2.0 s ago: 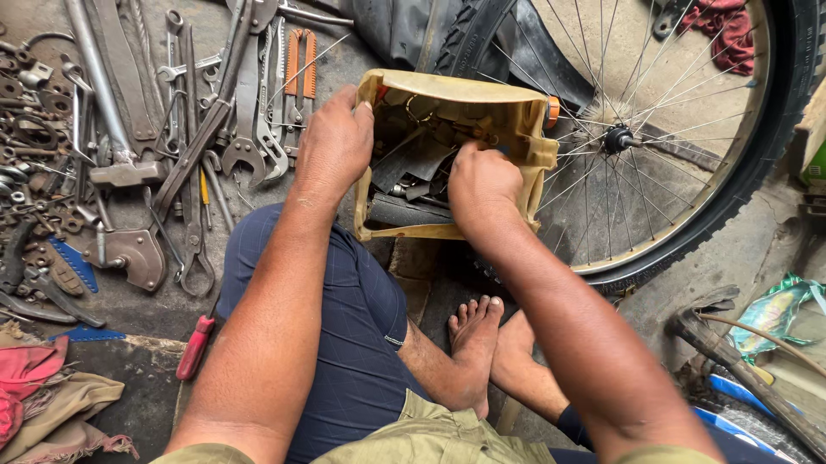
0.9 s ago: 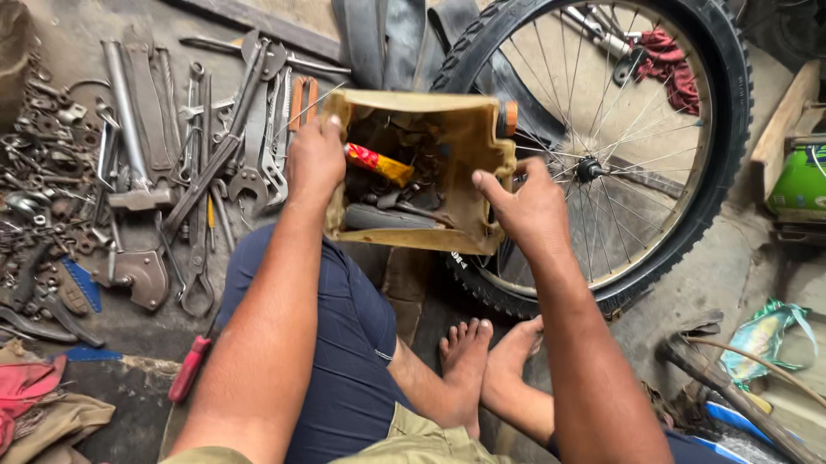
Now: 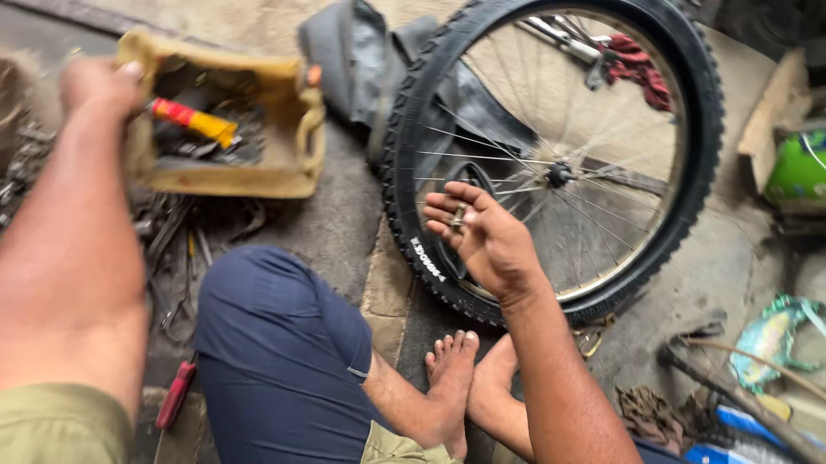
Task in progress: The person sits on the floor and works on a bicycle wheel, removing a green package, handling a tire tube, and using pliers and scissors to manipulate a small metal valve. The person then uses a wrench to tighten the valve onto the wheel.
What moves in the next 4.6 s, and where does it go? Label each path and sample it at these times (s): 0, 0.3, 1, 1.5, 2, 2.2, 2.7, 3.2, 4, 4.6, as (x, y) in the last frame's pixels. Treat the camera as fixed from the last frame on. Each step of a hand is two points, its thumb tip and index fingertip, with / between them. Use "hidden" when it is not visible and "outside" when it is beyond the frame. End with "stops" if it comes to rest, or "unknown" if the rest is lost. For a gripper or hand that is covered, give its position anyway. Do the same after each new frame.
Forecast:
yellow cut-open plastic jerrycan of parts: (222, 119) (185, 101) stops
small metal valve: (458, 217) (466, 235) (531, 423) outside outside (537, 463) (532, 442) (530, 440) (520, 434) (615, 373)
red and yellow glue tube: (194, 121) (195, 170) stops
left hand: (137, 68)/(129, 70) (195, 85)/(155, 65) (505, 415)/(501, 371) outside/(535, 434) (521, 463)/(527, 440) (522, 459)/(527, 435) (518, 459)/(525, 429) (519, 457)/(521, 428) (517, 447)/(520, 426) (412, 396)/(401, 387)
right hand: (470, 209)/(449, 188) (471, 232)/(463, 204) (547, 450)/(558, 433) outside outside outside (547, 458)/(540, 434) (547, 456)/(537, 430) (541, 445)/(532, 428) (621, 376)/(614, 359)

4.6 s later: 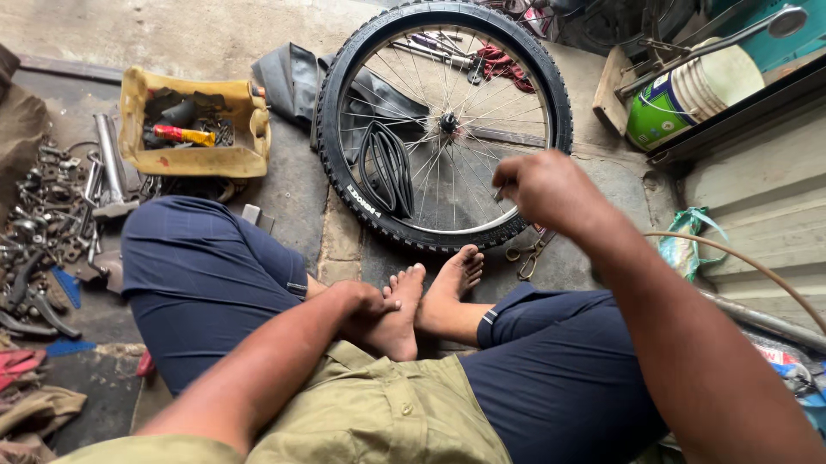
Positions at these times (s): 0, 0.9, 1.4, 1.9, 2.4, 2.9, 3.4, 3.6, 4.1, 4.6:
yellow cut-open plastic jerrycan of parts: (195, 125) (195, 125) (195, 125) (195, 125) (188, 138) (172, 88) (158, 68) stops
small metal valve: (499, 195) (411, 234) (387, 230) (406, 215) (358, 218) (343, 220) (317, 220) (306, 224) hidden hidden
long dark iron tongs: (168, 234) (168, 234) (168, 234) (168, 234) (168, 234) (168, 234) (168, 234) (190, 162) (194, 234) (186, 198)
left hand: (393, 324)/(384, 323) (378, 309)/(374, 302) (215, 298)/(194, 285) (155, 291)/(162, 290) (140, 157)/(156, 181) (110, 84)/(134, 88) (106, 107)/(91, 101) (167, 169)/(151, 149) (188, 218)/(179, 197) (161, 198)/(145, 193)
right hand: (501, 192)/(497, 186) (413, 229)/(406, 223) (391, 223)/(386, 223) (401, 203)/(397, 205) (357, 214)/(355, 218) (343, 215)/(341, 218) (314, 216)/(313, 218) (304, 219)/(304, 221) stops

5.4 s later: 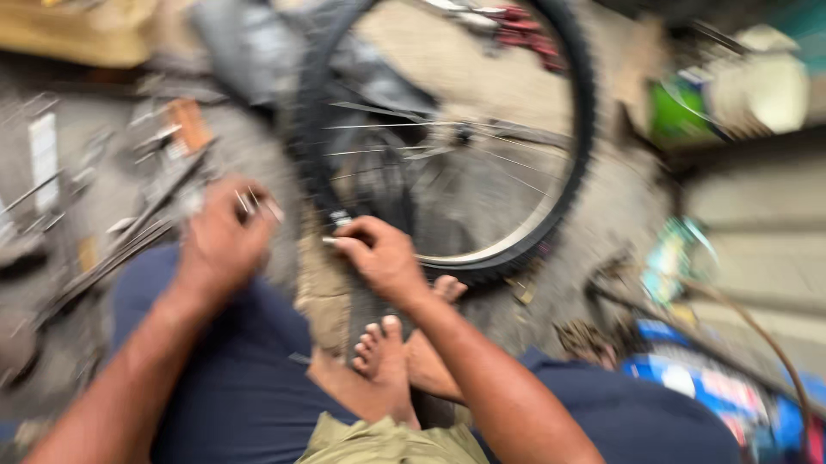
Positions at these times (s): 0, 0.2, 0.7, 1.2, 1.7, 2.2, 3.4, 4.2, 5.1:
small metal valve: (330, 241) (385, 253) (474, 313) (423, 240) outside hidden hidden (454, 282) (465, 298)
small steel wrench: (253, 205) (369, 261) (479, 329) (375, 218) outside outside (216, 9) (435, 269) (474, 308)
grey metal pliers: hidden hidden hidden hidden hidden hidden outside (499, 300) (551, 350)
left hand: (266, 210)/(261, 203) (397, 261)/(398, 249) (479, 320)/(473, 307) (380, 220)/(369, 210) outside (206, 8)/outside (214, 19)/(216, 5) (448, 277)/(444, 274) (471, 301)/(465, 295)
right hand: (342, 243)/(342, 238) (403, 254)/(397, 249) (484, 307)/(468, 298) (424, 224)/(419, 224) outside outside outside (495, 305)/(496, 301) (469, 278)/(456, 285)

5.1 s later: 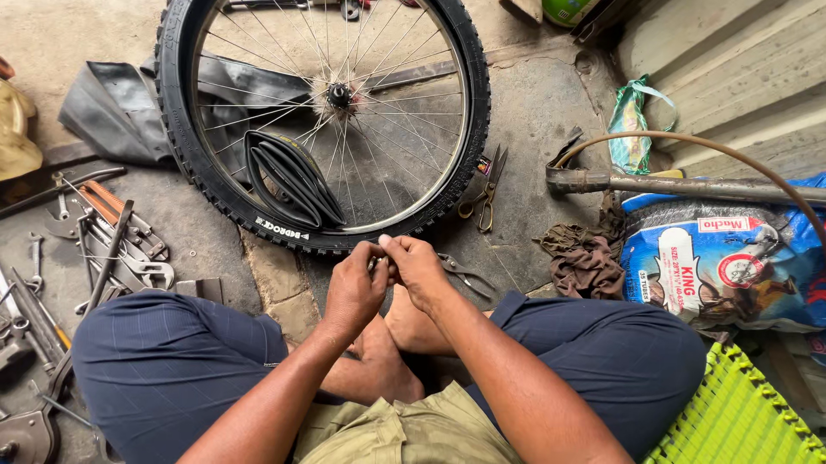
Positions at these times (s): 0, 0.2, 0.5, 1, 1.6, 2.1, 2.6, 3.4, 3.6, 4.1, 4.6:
small metal valve: (385, 258) (383, 261) (379, 260) (376, 260) (382, 250) (383, 245) (384, 249) (391, 263) (381, 275) (370, 320) (371, 305)
small steel wrench: (372, 263) (368, 263) (364, 262) (351, 262) (354, 256) (348, 248) (350, 252) (375, 318) (368, 288) (357, 320) (361, 308)
grey metal pliers: (465, 275) (465, 275) (465, 275) (465, 275) (440, 230) (398, 249) (379, 264) (396, 268) (386, 279) (365, 317) (367, 306)
left hand: (382, 258)/(378, 255) (381, 259)/(376, 256) (379, 261)/(373, 256) (376, 263)/(375, 260) (377, 251)/(381, 250) (373, 245)/(381, 241) (380, 251)/(386, 246) (370, 327)/(374, 336) (355, 293)/(357, 307) (347, 317)/(354, 332) (355, 309)/(358, 326)
right hand: (387, 238)/(381, 250) (385, 248)/(377, 253) (385, 253)/(374, 254) (473, 248)/(472, 244) (445, 242)/(452, 231) (421, 260)/(423, 251) (430, 255)/(413, 223) (424, 258)/(442, 261) (417, 261)/(434, 266) (399, 281)/(417, 286) (402, 270)/(423, 276)

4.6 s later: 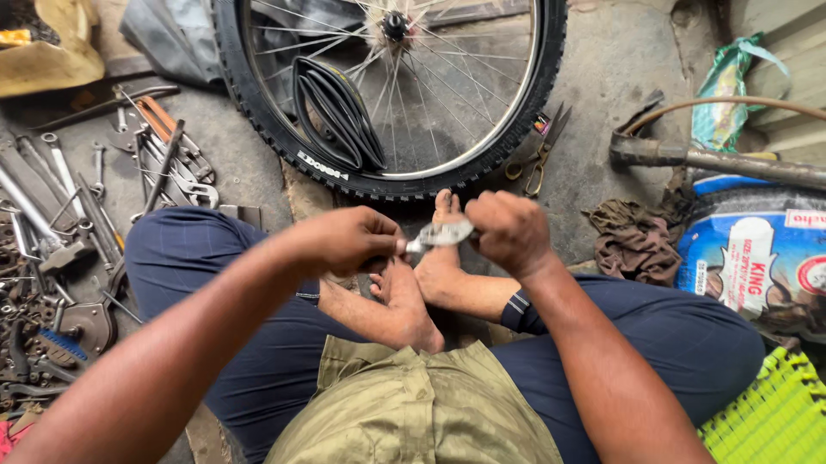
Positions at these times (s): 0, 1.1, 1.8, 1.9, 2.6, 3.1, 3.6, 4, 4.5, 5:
small metal valve: (421, 245) (415, 204) (411, 174) (406, 172) (406, 184) (407, 186) (407, 183) (407, 179) (405, 184) (402, 185)
small steel wrench: (409, 246) (391, 192) (348, 161) (363, 161) (377, 165) (379, 169) (395, 179) (392, 175) (381, 170) (389, 176)
grey metal pliers: (448, 233) (440, 202) (435, 175) (427, 177) (466, 221) hidden hidden hidden hidden hidden
left hand: (403, 246)/(404, 264) (421, 219)/(422, 202) (390, 182)/(387, 170) (391, 180)/(391, 167) (397, 186)/(397, 176) (406, 193)/(408, 193) (410, 192)/(407, 191) (411, 187)/(409, 183) (406, 191)/(405, 191) (403, 190)/(398, 188)
right hand: (459, 212)/(481, 222) (455, 195)/(464, 202) (439, 187)/(456, 192) (430, 184)/(445, 192) (472, 206)/(482, 200) (415, 197)/(413, 179) (422, 206)/(416, 173) (428, 204)/(418, 161) (411, 195)/(412, 179) (415, 197)/(405, 184)

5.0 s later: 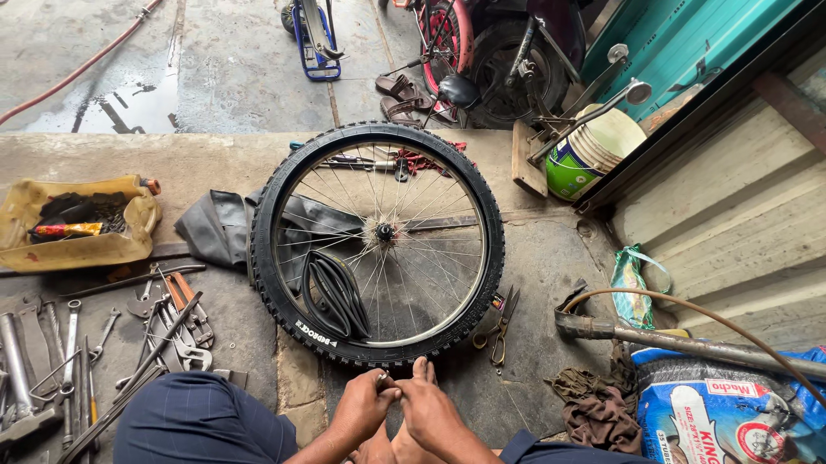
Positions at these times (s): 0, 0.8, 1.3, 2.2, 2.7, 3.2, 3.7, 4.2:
right hand: (404, 397)/(396, 385) (406, 398)/(400, 379) (403, 397)/(407, 386) (405, 402)/(411, 396) (405, 402)/(412, 390) (406, 404)/(409, 391) (410, 405)/(400, 388) (406, 419)/(404, 378)

